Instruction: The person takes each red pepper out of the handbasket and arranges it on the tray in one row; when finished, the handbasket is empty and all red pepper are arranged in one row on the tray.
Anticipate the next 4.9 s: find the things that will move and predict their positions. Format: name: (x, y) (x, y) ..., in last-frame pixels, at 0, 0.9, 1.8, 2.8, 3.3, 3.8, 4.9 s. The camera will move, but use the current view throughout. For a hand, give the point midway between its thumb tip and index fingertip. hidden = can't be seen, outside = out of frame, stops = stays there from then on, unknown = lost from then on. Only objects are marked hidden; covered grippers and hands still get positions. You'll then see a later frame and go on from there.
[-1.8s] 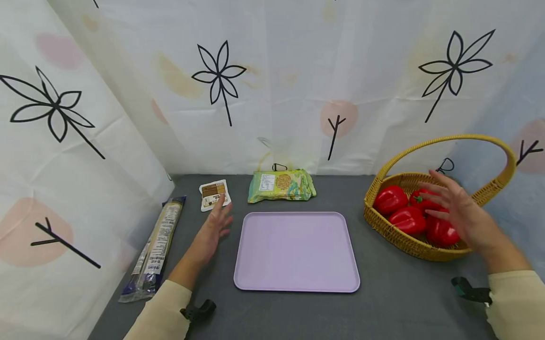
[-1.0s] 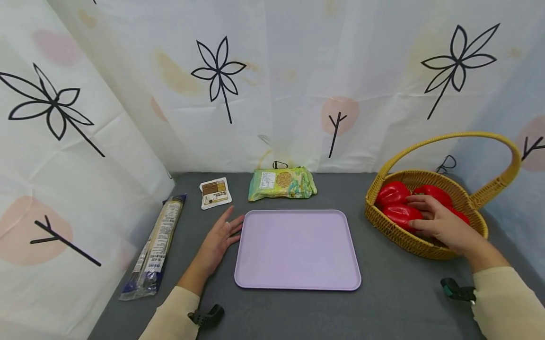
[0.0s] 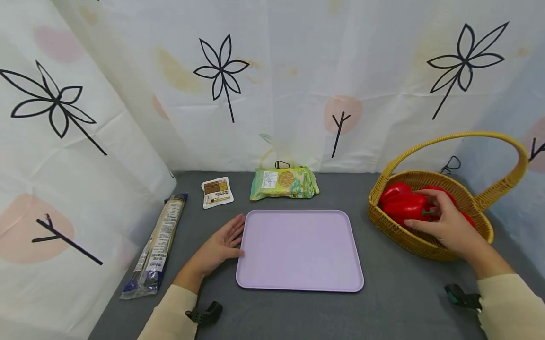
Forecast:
red bell pepper: (407, 209) (365, 199) (294, 211) (261, 209) stops
right hand: (413, 207) (364, 198) (291, 209) (258, 208) (257, 205) (257, 205) (264, 201)

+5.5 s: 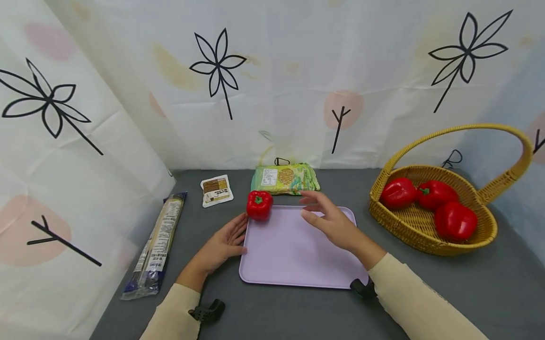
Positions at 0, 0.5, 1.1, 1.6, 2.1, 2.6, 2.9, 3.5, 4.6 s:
red bell pepper: (456, 222) (456, 222) (456, 222) (456, 222) (456, 222) (452, 222) (443, 221) (433, 218) (433, 202)
right hand: (300, 204) (354, 198) (431, 178) (477, 173) (492, 179) (466, 186) (452, 191) (433, 208) (436, 198)

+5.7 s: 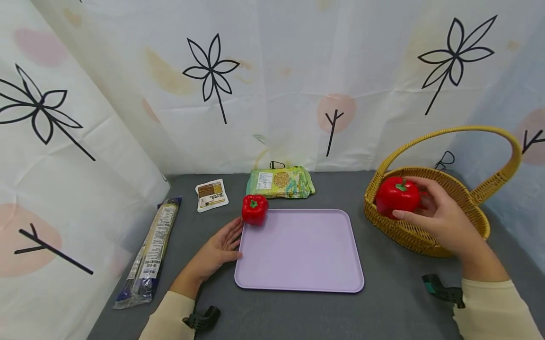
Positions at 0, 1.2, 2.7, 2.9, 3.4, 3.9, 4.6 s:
red bell pepper: (399, 197) (321, 208) (282, 211) stops
right hand: (401, 197) (322, 208) (283, 210) (283, 210) (282, 209) (285, 205) (323, 196)

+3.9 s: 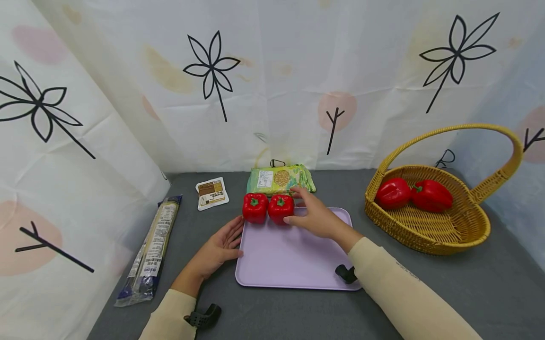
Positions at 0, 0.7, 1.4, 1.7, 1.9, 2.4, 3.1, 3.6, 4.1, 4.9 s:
red bell pepper: (432, 195) (432, 195) (432, 195) (432, 195) (432, 195) (432, 195) (432, 195) (425, 193) (423, 196) (421, 181)
right hand: (286, 203) (323, 195) (400, 176) (430, 167) (440, 161) (454, 162) (441, 173) (426, 192) (426, 193) (426, 178)

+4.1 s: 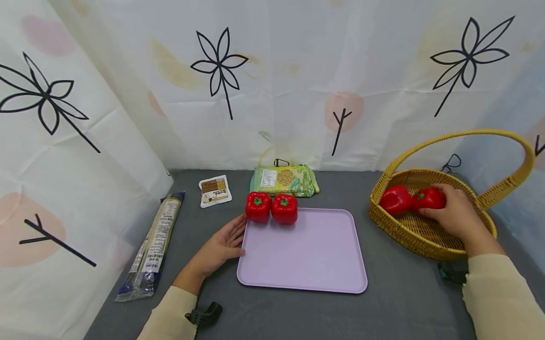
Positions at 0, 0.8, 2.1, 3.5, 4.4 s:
red bell pepper: (429, 200) (428, 186) (384, 198) (324, 215) (314, 211)
right hand: (432, 198) (433, 182) (387, 198) (325, 216) (315, 211)

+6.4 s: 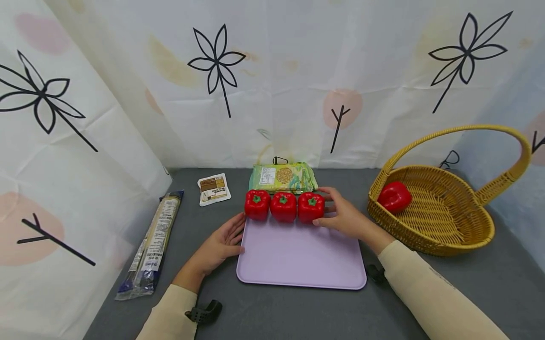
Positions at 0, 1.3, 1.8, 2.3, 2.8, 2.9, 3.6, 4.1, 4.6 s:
right hand: (315, 205) (374, 184) (418, 173) (441, 163) (433, 171) (425, 172) (396, 193) stops

